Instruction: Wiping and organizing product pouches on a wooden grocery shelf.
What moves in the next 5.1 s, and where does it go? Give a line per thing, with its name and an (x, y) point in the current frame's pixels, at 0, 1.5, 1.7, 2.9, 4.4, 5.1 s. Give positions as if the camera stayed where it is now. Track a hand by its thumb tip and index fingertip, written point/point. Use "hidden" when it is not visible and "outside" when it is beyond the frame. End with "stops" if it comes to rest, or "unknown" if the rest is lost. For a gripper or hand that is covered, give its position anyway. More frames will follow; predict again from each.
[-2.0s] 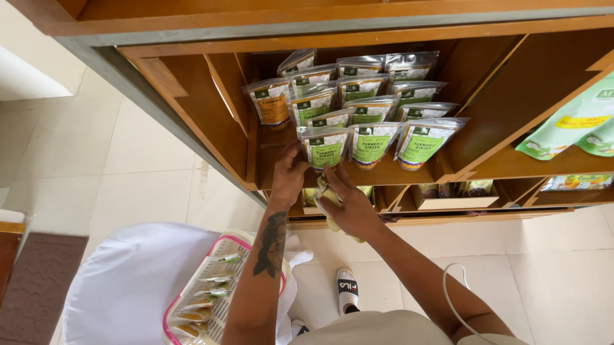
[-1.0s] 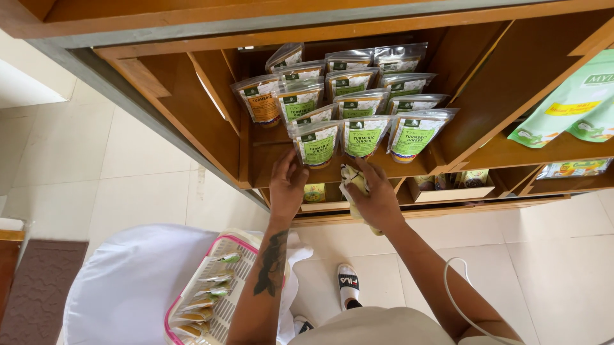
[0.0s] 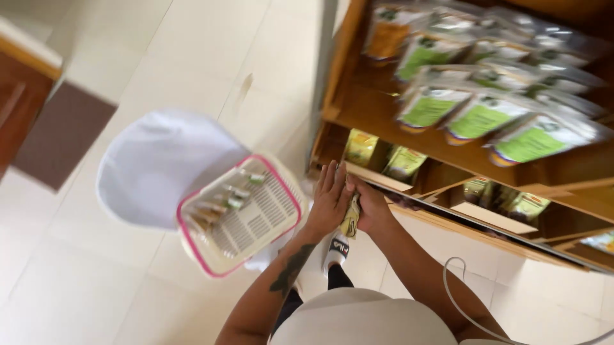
yellow patterned cloth: (351, 216) (271, 218) (253, 214) (378, 188) (424, 182) (485, 186)
green turmeric ginger pouch: (231, 202) (247, 207) (236, 211) (381, 107) (392, 77) (445, 119)
left hand: (351, 189)/(344, 165) (235, 223)/(229, 218) (237, 214)/(221, 203) (385, 128)/(367, 107) (385, 100)/(372, 88) (442, 139)/(433, 121)
right hand: (351, 185)/(351, 184) (247, 207)/(246, 204) (244, 206)/(244, 200) (386, 165)/(393, 136) (417, 156)/(417, 139) (497, 169)/(540, 150)

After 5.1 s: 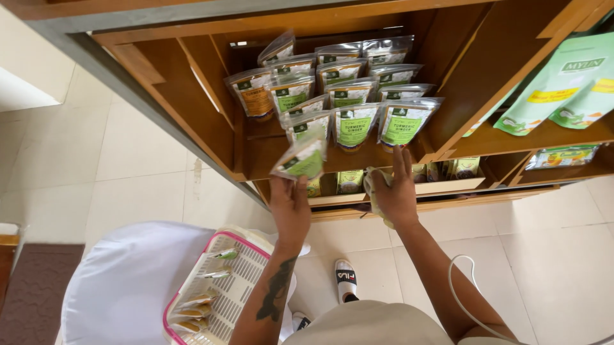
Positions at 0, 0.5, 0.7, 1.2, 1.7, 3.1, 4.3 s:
yellow patterned cloth: (373, 192) (375, 187) (375, 184) (383, 185) (402, 196) (271, 275) hidden
green turmeric ginger pouch: (302, 161) (340, 149) (341, 148) (358, 146) (402, 133) (408, 142) (408, 142)
left hand: (308, 177)/(294, 167) (338, 162)/(329, 145) (339, 161)/(330, 145) (357, 158)/(345, 142) (399, 145)/(388, 125) (248, 253)/(251, 247) (213, 307)/(213, 304)
right hand: (373, 175)/(395, 146) (372, 167)/(394, 133) (373, 164)/(396, 131) (380, 171)/(392, 142) (402, 183)/(408, 156) (254, 267)/(250, 248) (211, 304)/(205, 298)

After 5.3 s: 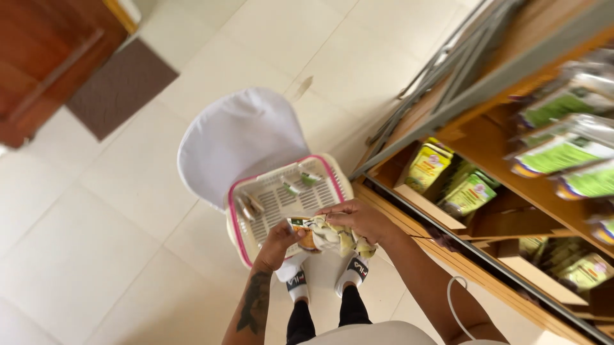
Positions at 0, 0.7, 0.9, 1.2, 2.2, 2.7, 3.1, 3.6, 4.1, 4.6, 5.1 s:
yellow patterned cloth: (336, 238) (474, 204) (430, 214) (434, 266) (515, 186) (494, 203) (485, 195) (484, 191) (496, 192) (499, 207) (490, 218)
orange turmeric pouch: (304, 235) (373, 205) (377, 194) (370, 184) (492, 138) (494, 128) (494, 111) (499, 107) (509, 96) (513, 97) (513, 97)
left hand: (305, 232)/(297, 232) (381, 206)/(383, 193) (367, 192)/(375, 183) (367, 176)/(371, 166) (488, 179)/(504, 143) (470, 185)/(502, 140) (463, 179)/(488, 129) (466, 169)/(494, 120) (466, 166)/(504, 113) (466, 182)/(507, 135) (470, 207)/(505, 177)
right hand: (327, 219)/(320, 212) (474, 209)/(480, 187) (406, 247)/(401, 227) (433, 249)/(430, 230) (559, 159)/(544, 147) (515, 169)/(522, 150) (509, 154)/(515, 135) (508, 146)/(514, 125) (515, 141)/(537, 108) (514, 169)/(520, 145) (518, 190)/(516, 178)

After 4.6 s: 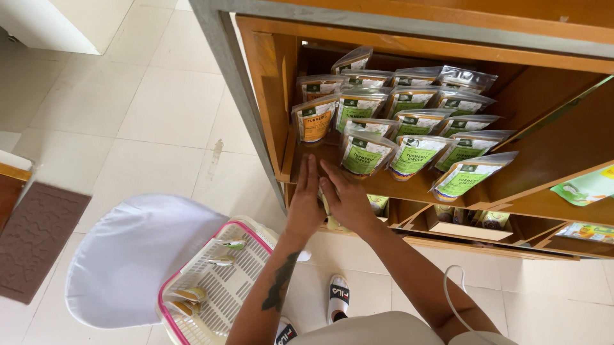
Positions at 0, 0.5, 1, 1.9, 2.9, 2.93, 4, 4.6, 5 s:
yellow patterned cloth: (331, 213) (338, 222) (308, 249) (218, 303) (158, 281) (164, 280) (309, 275) (330, 202) (331, 203)
orange turmeric pouch: (181, 308) (181, 308) (181, 308) (181, 308) (163, 311) (164, 310) (270, 215) (315, 166) (329, 160)
left hand: (313, 200)/(312, 155) (320, 220)/(324, 188) (294, 246)/(290, 220) (200, 298)/(191, 307) (153, 310)/(161, 303) (150, 309)/(157, 303) (230, 207)/(234, 205) (311, 170)/(304, 167) (331, 180)/(303, 144)
right hand: (323, 180)/(320, 159) (342, 191)/(340, 182) (306, 218)/(304, 214) (216, 300)/(213, 289) (161, 315)/(138, 306) (171, 311)/(149, 301) (304, 247)/(294, 237) (321, 213)/(330, 180) (334, 186)/(335, 178)

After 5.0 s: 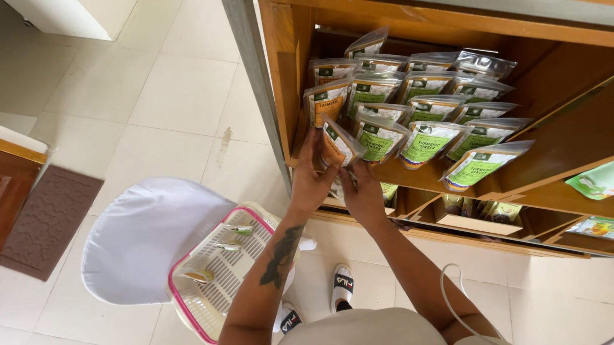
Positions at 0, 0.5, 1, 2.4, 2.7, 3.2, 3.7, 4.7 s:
yellow patterned cloth: (338, 189) (339, 193) (333, 192) (337, 202) (343, 197) (329, 223) (269, 269) (253, 270)
orange turmeric pouch: (338, 146) (330, 153) (320, 140) (326, 126) (331, 132) stops
orange turmeric pouch: (198, 276) (198, 276) (198, 276) (198, 276) (198, 276) (198, 276) (198, 276) (212, 273)
left hand: (338, 165)/(311, 129) (343, 165)/(307, 149) (322, 168)/(298, 148) (324, 161)/(313, 139) (326, 168)/(313, 144) (317, 200)/(310, 181) (256, 256)/(252, 248) (215, 275)/(218, 282)
right hand: (342, 172)/(343, 164) (346, 171)/(347, 156) (330, 183)/(335, 155) (335, 168)/(337, 140) (350, 178)/(351, 152) (325, 195)/(322, 183) (265, 263)/(260, 247) (254, 276)/(245, 271)

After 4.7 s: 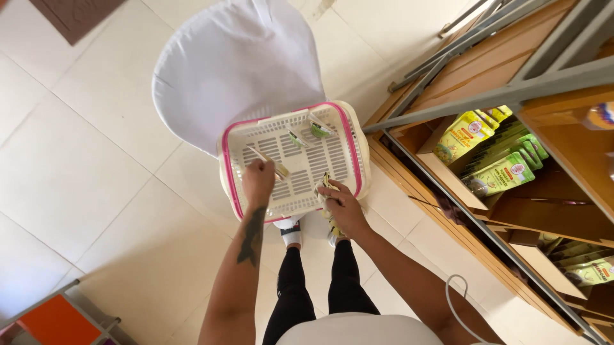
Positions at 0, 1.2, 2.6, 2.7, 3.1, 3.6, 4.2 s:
yellow patterned cloth: (329, 196) (509, 274) outside outside outside outside hidden
orange turmeric pouch: (270, 163) (410, 245) (465, 293) (485, 313) (483, 302) (423, 229) (442, 250)
left hand: (271, 166)/(269, 174) (398, 230)/(397, 188) (411, 239)/(420, 214) (432, 255)/(437, 236) (419, 237)/(426, 234) (391, 201)/(408, 209) (413, 226)/(413, 226)
right hand: (327, 204)/(318, 191) (482, 287)/(514, 274) (488, 330)/(471, 306) (515, 325)/(477, 326) (525, 322)/(488, 327) outside/(485, 318) (486, 331)/(501, 283)

